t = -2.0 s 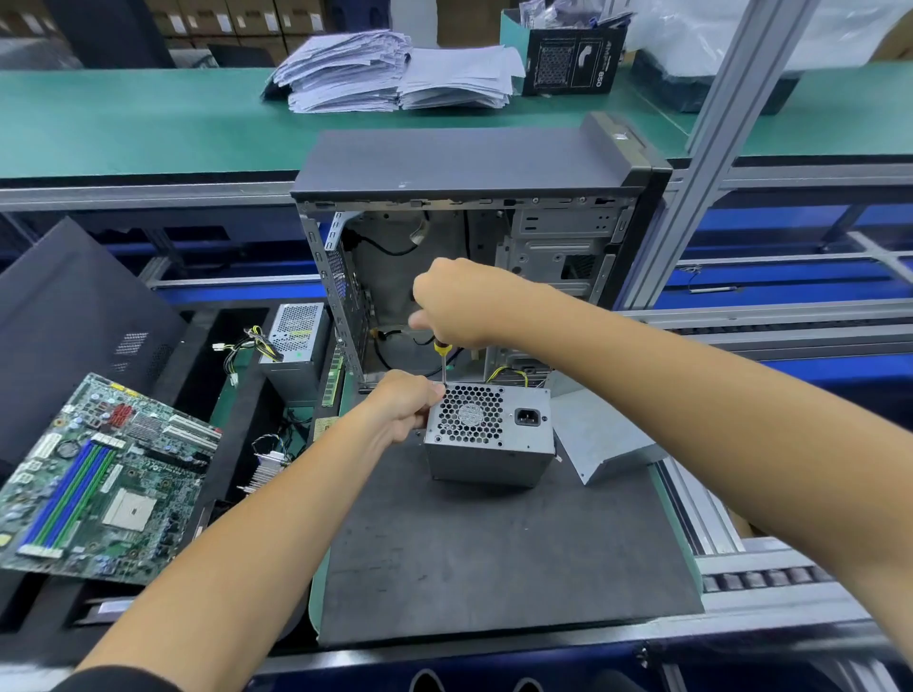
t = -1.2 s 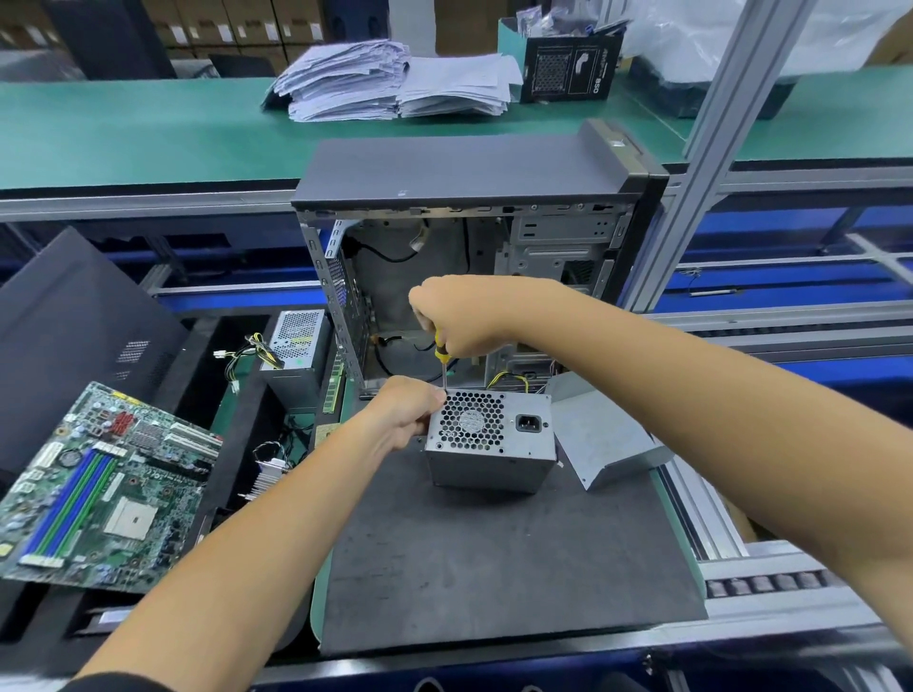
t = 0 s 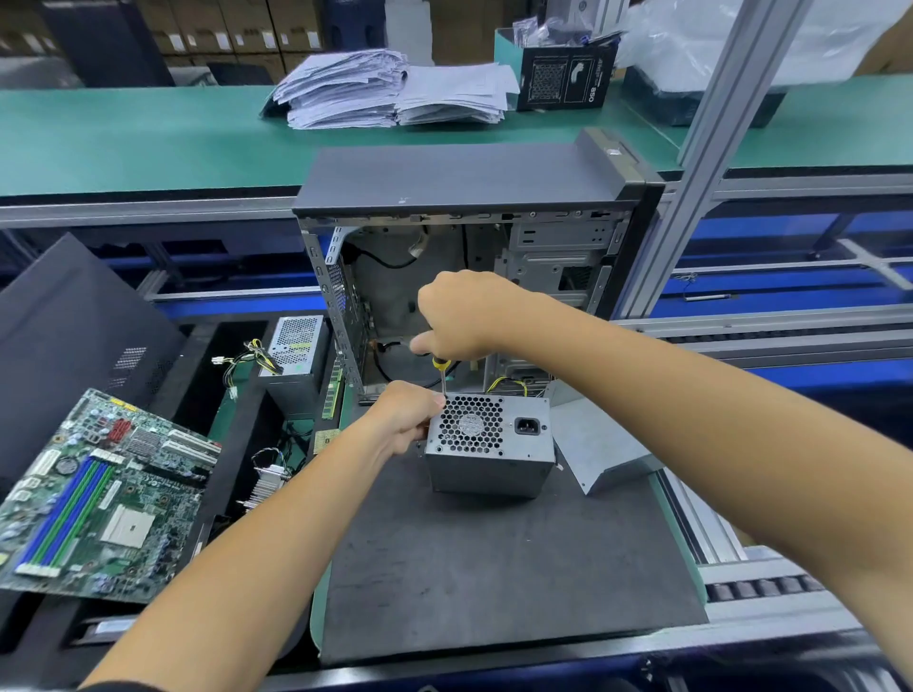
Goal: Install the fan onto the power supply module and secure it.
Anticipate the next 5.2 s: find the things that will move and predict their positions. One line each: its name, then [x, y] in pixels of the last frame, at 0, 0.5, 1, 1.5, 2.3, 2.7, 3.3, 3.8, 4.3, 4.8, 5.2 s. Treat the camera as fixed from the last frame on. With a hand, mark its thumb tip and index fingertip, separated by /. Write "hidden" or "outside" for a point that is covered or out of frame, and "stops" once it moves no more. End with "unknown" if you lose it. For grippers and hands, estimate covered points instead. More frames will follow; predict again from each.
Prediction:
yellow and black screwdriver: [442, 364] [441, 362] [445, 360] [443, 356] [445, 366] [447, 372] [445, 371] [444, 372] [443, 369] [436, 338] [427, 344]
left hand: [439, 403]/[442, 401] [438, 402]/[442, 404] [439, 402]/[443, 402] [437, 407]/[440, 404] [435, 416]/[441, 412] [437, 413]/[444, 413] [438, 416]/[440, 414] [439, 417]/[444, 414] [439, 415]/[446, 415] [451, 406]/[451, 413] [377, 418]/[385, 424]
right hand: [418, 331]/[453, 320] [414, 316]/[445, 320] [415, 315]/[451, 317] [423, 315]/[449, 315] [427, 332]/[451, 322] [442, 352]/[447, 337] [451, 345]/[450, 338] [447, 351]/[444, 340] [430, 355]/[444, 337] [427, 307]/[446, 302] [414, 323]/[428, 321]

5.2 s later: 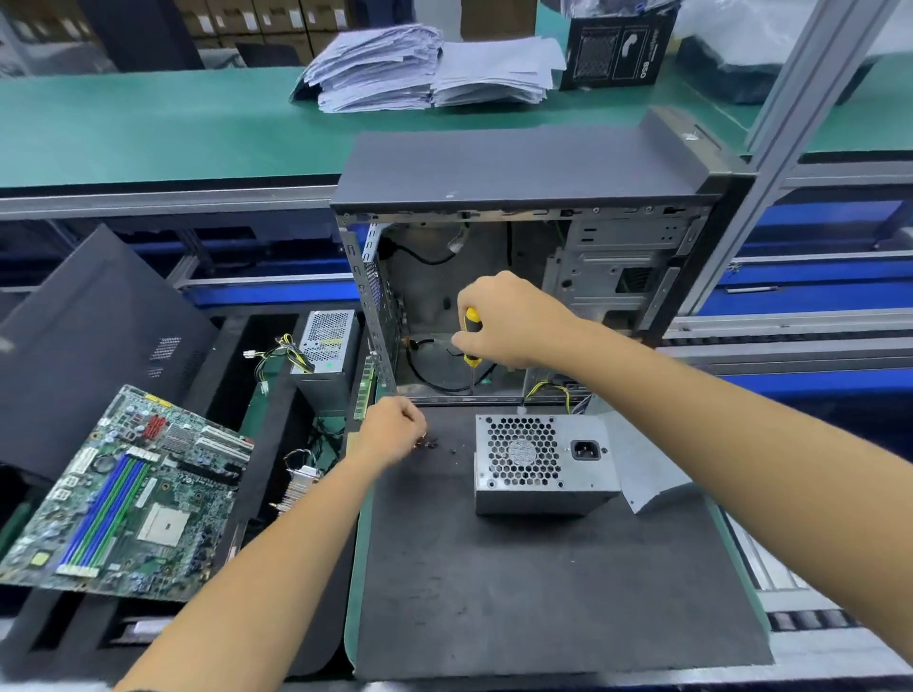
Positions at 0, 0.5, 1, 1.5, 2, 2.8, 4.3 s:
yellow and black screwdriver: [472, 352] [450, 380] [469, 359] [492, 321] [540, 301] [562, 298] [566, 374]
small silver screw: hidden hidden hidden [475, 357] [518, 355] [529, 354] [552, 420]
left hand: [412, 423]/[421, 430] [434, 432]/[430, 434] [433, 414]/[428, 416] [469, 353]/[474, 363] [512, 355]/[523, 354] [525, 357]/[539, 358] [542, 411]/[531, 423]
right hand: [459, 329]/[474, 328] [437, 359]/[454, 359] [458, 336]/[473, 342] [481, 284]/[501, 291] [533, 258]/[554, 271] [567, 253]/[592, 263] [554, 328]/[574, 335]

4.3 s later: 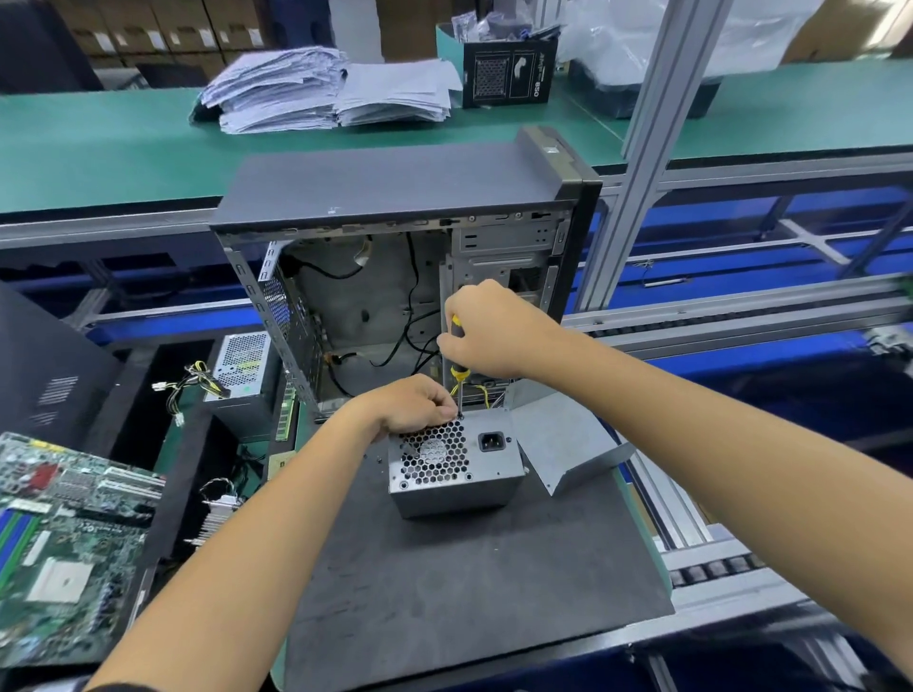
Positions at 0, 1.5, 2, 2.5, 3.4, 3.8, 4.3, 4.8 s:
right hand: [443, 329]/[464, 334] [444, 338]/[462, 339] [437, 333]/[452, 332] [440, 333]/[461, 338] [439, 333]/[459, 330] [463, 349]/[465, 343] [445, 358]/[445, 346] [432, 339]/[457, 336]

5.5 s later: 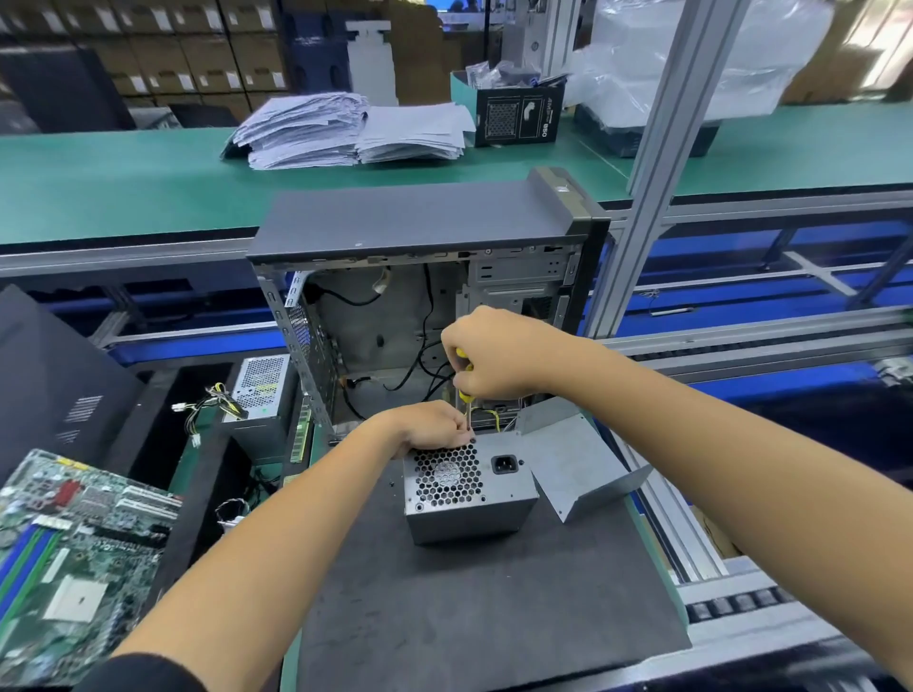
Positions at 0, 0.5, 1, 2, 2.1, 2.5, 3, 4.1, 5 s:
yellow and black screwdriver: [465, 391] [393, 390] [372, 421] [368, 402] [377, 407] [409, 425] [405, 435] [411, 473] [417, 482]
small silver screw: hidden hidden hidden [370, 427] [379, 441] [402, 463] [405, 477] [422, 507] [420, 509]
left hand: [464, 434]/[458, 443] [364, 437]/[372, 439] [348, 465]/[355, 463] [369, 426]/[376, 434] [371, 441]/[380, 448] [401, 471]/[411, 474] [404, 481]/[405, 491] [421, 504]/[421, 507] [418, 511]/[412, 519]
right hand: [466, 369]/[467, 367] [384, 372]/[397, 374] [367, 407]/[379, 404] [357, 379]/[377, 372] [364, 377]/[392, 373] [394, 394]/[422, 396] [398, 396]/[428, 391] [396, 456]/[413, 441] [413, 460]/[410, 448]

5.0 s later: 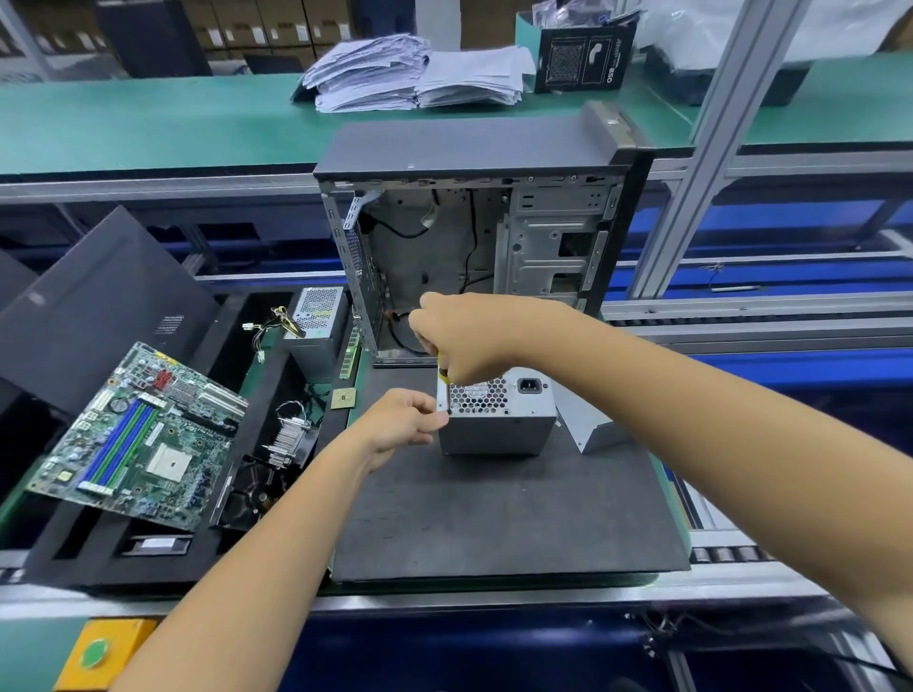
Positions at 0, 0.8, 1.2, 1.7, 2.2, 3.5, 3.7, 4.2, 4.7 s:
yellow and black screwdriver: [445, 374] [444, 373] [450, 376] [447, 373] [448, 374] [446, 385] [446, 376] [438, 371] [400, 336]
left hand: [446, 416]/[440, 420] [438, 414]/[419, 406] [439, 413]/[421, 405] [438, 412]/[420, 406] [437, 416]/[419, 405] [437, 416]/[418, 404] [437, 415]/[419, 403] [445, 416]/[432, 414] [362, 414]/[369, 414]
right hand: [443, 355]/[442, 344] [447, 346]/[450, 343] [446, 355]/[457, 340] [446, 354]/[446, 337] [439, 355]/[441, 338] [418, 351]/[441, 331] [450, 339]/[452, 332] [421, 350]/[448, 338] [382, 308]/[406, 312]

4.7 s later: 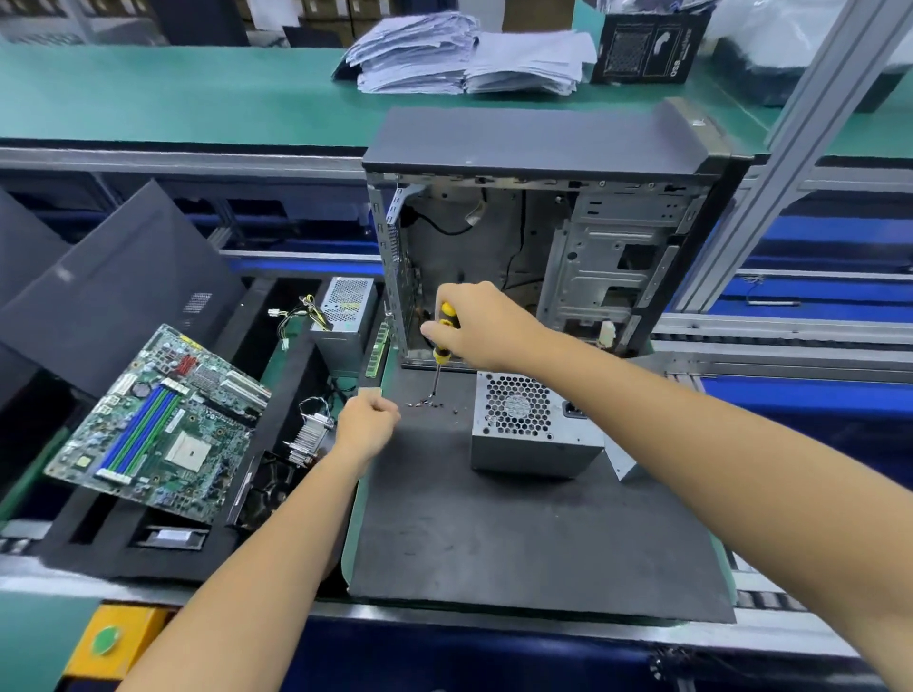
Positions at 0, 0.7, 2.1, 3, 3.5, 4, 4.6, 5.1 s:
yellow and black screwdriver: [442, 350] [452, 352] [530, 319] [563, 380] [569, 384] [567, 397] stops
small silver screw: hidden hidden [500, 372] [551, 432] stops
left hand: [390, 422]/[398, 424] [419, 395]/[420, 403] [495, 371]/[502, 368] [552, 436]/[549, 437] [544, 435]/[549, 435] [547, 436]/[549, 439] [541, 432]/[548, 429] [536, 424]/[547, 428]
right hand: [425, 318]/[451, 323] [438, 335]/[454, 336] [531, 274]/[547, 287] [553, 354]/[578, 357] [551, 379]/[564, 370] [556, 375]/[560, 373] [552, 349]/[560, 355] [561, 350]/[578, 359]

